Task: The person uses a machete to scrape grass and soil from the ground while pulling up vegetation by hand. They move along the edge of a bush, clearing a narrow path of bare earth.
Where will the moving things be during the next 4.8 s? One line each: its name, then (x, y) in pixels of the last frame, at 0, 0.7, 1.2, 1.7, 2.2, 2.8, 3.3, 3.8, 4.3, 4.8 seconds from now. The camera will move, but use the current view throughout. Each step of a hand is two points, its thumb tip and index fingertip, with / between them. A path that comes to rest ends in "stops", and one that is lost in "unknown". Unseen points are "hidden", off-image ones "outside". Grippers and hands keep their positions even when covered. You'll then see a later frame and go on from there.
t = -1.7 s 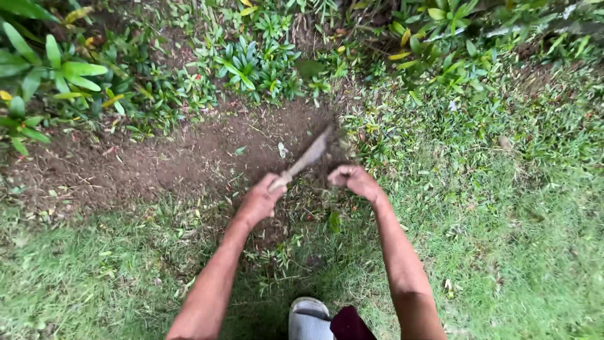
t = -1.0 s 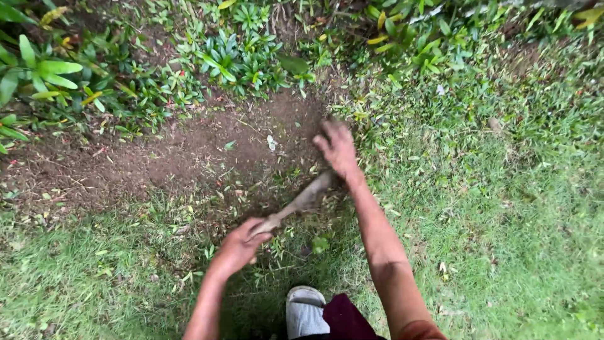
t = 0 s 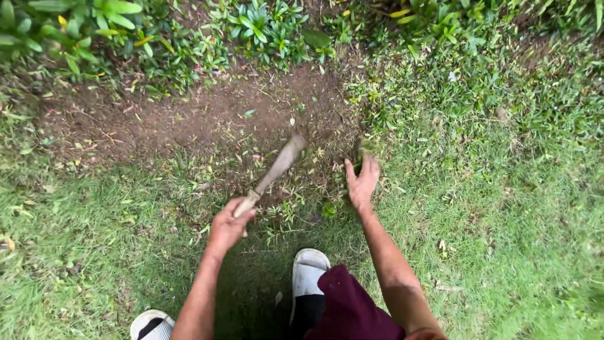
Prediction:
machete with wooden handle: (271, 175) (297, 149) (309, 130) (293, 158) (270, 163) (220, 151) (251, 160) (190, 198) (207, 219) (190, 206)
bunch of cut weeds and grass: (291, 203) (291, 203) (291, 203) (291, 203) (291, 203) (291, 203) (291, 203) (241, 210) (250, 226) (236, 226)
left hand: (255, 215)/(254, 202) (276, 177)/(276, 169) (295, 159)/(298, 154) (271, 188)/(273, 179) (249, 193)/(251, 183) (222, 190)/(216, 179) (229, 206)/(230, 183) (138, 224)/(162, 212) (152, 244)/(190, 227) (156, 248)/(178, 226)
right hand: (348, 163)/(366, 153) (352, 127)/(357, 122) (344, 116)/(344, 113) (350, 151)/(359, 141) (346, 122)/(363, 107) (315, 156)/(309, 155) (340, 174)/(367, 160) (248, 218)/(258, 188) (240, 207)/(258, 172) (248, 224)/(266, 172)

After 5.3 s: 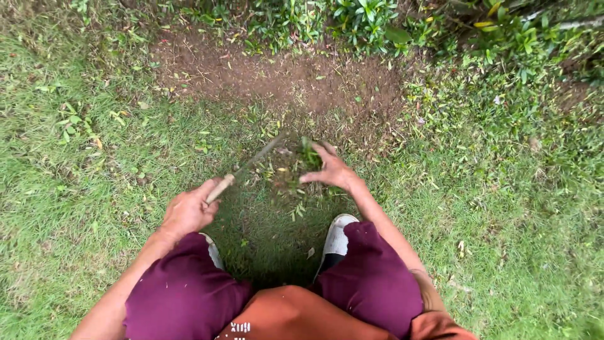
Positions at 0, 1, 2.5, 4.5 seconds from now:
machete with wooden handle: (245, 168) (263, 111) (263, 169) (404, 88)
bunch of cut weeds and grass: (294, 168) (299, 162) (291, 155) (291, 155)
left hand: (217, 204)/(220, 192) (223, 125)/(239, 116) (253, 182)/(249, 171) (412, 60)/(407, 61)
right hand: (303, 181)/(309, 144) (311, 151)/(313, 144) (435, 213)/(460, 183) (532, 66)/(535, 68)

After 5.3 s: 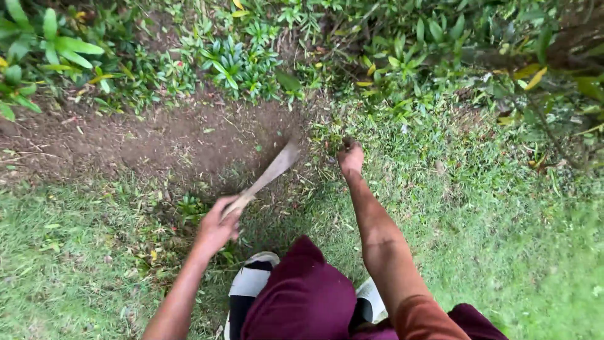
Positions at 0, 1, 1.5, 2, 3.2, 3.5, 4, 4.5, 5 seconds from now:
machete with wooden handle: (264, 178) (286, 173) (274, 194) (275, 172) (299, 187) (262, 125) (282, 128) (299, 143) (298, 161)
left hand: (242, 212)/(243, 199) (267, 209)/(265, 198) (255, 232)/(254, 215) (258, 205)/(258, 193) (278, 224)/(274, 215) (271, 179)/(268, 175) (285, 173)/(280, 172) (290, 179)/(284, 177) (285, 187)/(279, 183)
right hand: (341, 146)/(344, 141) (323, 138)/(320, 136) (356, 149)/(352, 145) (334, 129)/(337, 116) (327, 134)/(337, 126) (328, 138)/(328, 138) (340, 151)/(338, 150) (363, 150)/(362, 151) (354, 155)/(352, 155)

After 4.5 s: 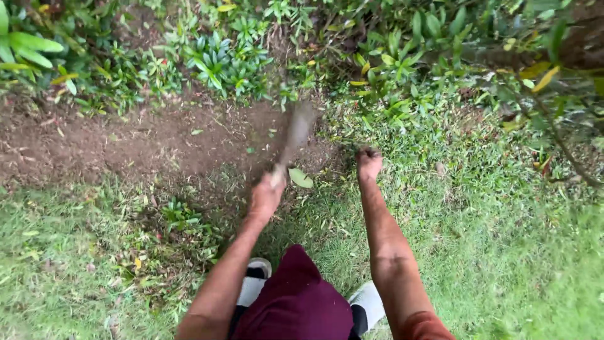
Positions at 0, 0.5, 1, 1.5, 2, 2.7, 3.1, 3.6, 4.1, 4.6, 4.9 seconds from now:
machete with wooden handle: (293, 144) (292, 162) (306, 162) (316, 154) (302, 129) (277, 167) (276, 201) (311, 154) (307, 167) (306, 143) (320, 155)
left hand: (282, 181)/(276, 180) (278, 190)/(272, 185) (286, 192)/(281, 193) (298, 187)/(294, 189) (295, 174)/(290, 176) (275, 212)/(270, 204) (269, 240)/(267, 241) (298, 185)/(292, 183) (293, 196)/(284, 190) (294, 179)/(291, 179) (305, 180)/(296, 178)
right hand: (361, 151)/(360, 152) (352, 156)/(350, 156) (352, 154)/(353, 155) (357, 160)/(356, 160) (355, 161)/(354, 162) (322, 128)/(317, 121) (303, 138)/(304, 132) (349, 154)/(348, 154) (351, 155)/(351, 156) (350, 153)/(351, 152) (349, 156)/(349, 157)

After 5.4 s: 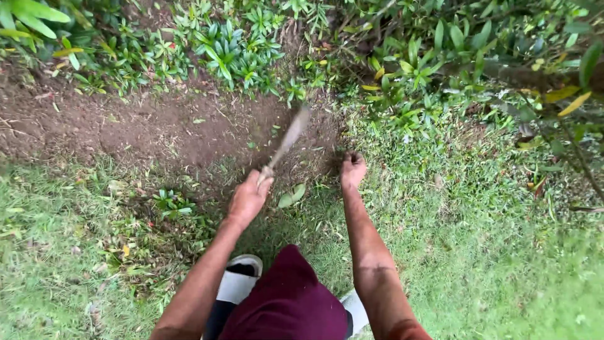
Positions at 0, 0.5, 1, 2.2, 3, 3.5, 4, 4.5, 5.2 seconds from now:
machete with wooden handle: (285, 144) (287, 126) (278, 149) (288, 204) (315, 134) hidden hidden hidden (294, 216)
left hand: (273, 184)/(269, 187) (277, 173)/(274, 173) (268, 193)/(268, 189) (267, 229)/(261, 222) (294, 164)/(286, 156) (316, 198)/(307, 206) (303, 197)/(295, 204) (297, 197)/(290, 203) (293, 227)/(289, 218)
right hand: (348, 152)/(346, 151) (338, 151)/(340, 150) (303, 162)/(309, 150) (347, 173)/(346, 168) (384, 168)/(382, 163) (378, 147)/(374, 141) (377, 149)/(373, 143) (397, 174)/(393, 167) (358, 160)/(357, 151)

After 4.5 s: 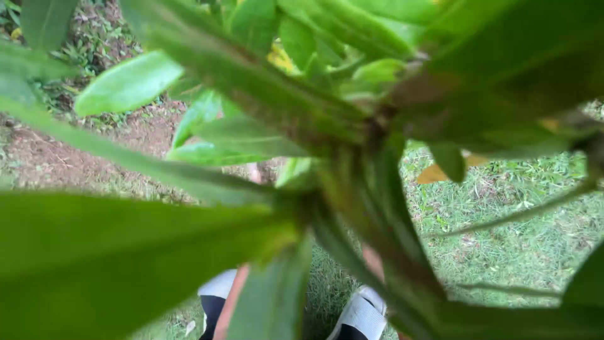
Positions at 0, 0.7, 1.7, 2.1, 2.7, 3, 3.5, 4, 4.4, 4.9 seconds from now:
machete with wooden handle: hidden (277, 207) (273, 168) (299, 201) (296, 188) (311, 175) (328, 174) (308, 181) (320, 177) (333, 172)
left hand: (286, 189)/(284, 197) (273, 216)/(275, 209) (279, 208)/(281, 209) (283, 231)/(289, 231) (282, 219)/(279, 212) (299, 208)/(300, 203) (314, 198)/(319, 201) (285, 211)/(291, 218) (308, 213)/(309, 203) (320, 188)/(321, 193)
right hand: (383, 148)/(379, 141) (332, 139)/(331, 132) (401, 152)/(400, 146) (386, 153)/(384, 147) (365, 154)/(356, 135) (357, 160)/(353, 149) (400, 162)/(396, 156) (398, 158)/(397, 151) (392, 146)/(393, 140) (353, 133)/(355, 131)

